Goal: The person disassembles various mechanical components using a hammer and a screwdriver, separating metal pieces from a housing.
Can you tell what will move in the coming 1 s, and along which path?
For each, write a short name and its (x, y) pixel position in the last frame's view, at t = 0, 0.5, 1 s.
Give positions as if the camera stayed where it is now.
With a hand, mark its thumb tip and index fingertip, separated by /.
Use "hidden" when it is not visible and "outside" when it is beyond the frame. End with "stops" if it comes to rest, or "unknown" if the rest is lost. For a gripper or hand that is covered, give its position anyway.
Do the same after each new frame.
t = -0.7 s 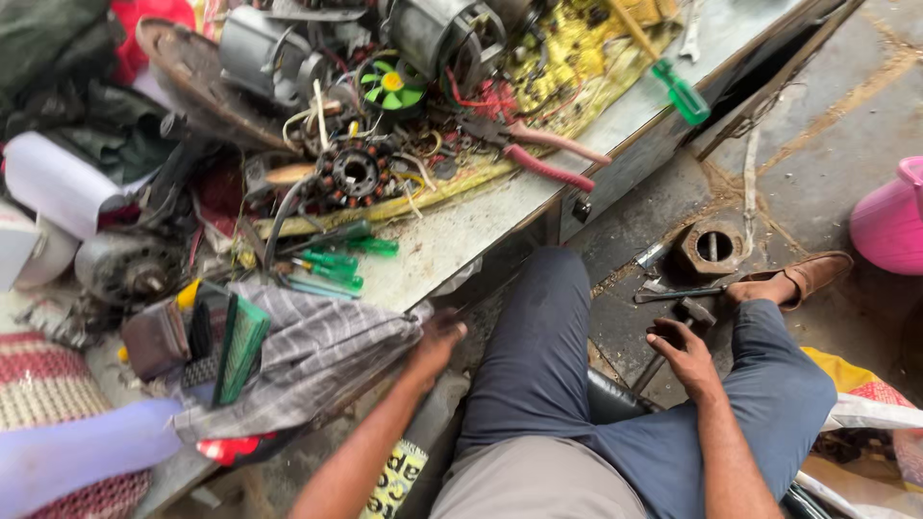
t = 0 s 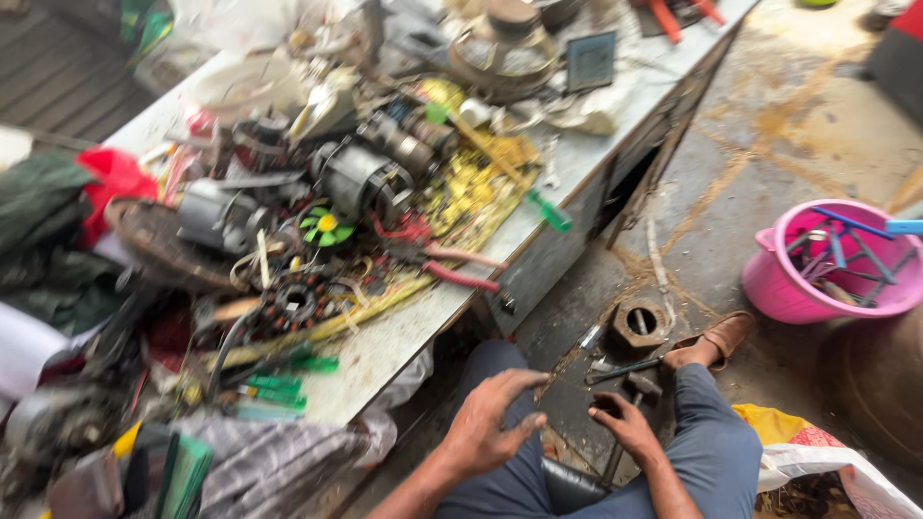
small dark metal part: (607, 407) (594, 405) (620, 211)
left hand: (544, 423)/(546, 379) (450, 369)/(443, 351) (400, 331)/(385, 324)
right hand: (588, 408)/(592, 392) (578, 409)/(582, 395) (606, 210)/(611, 197)

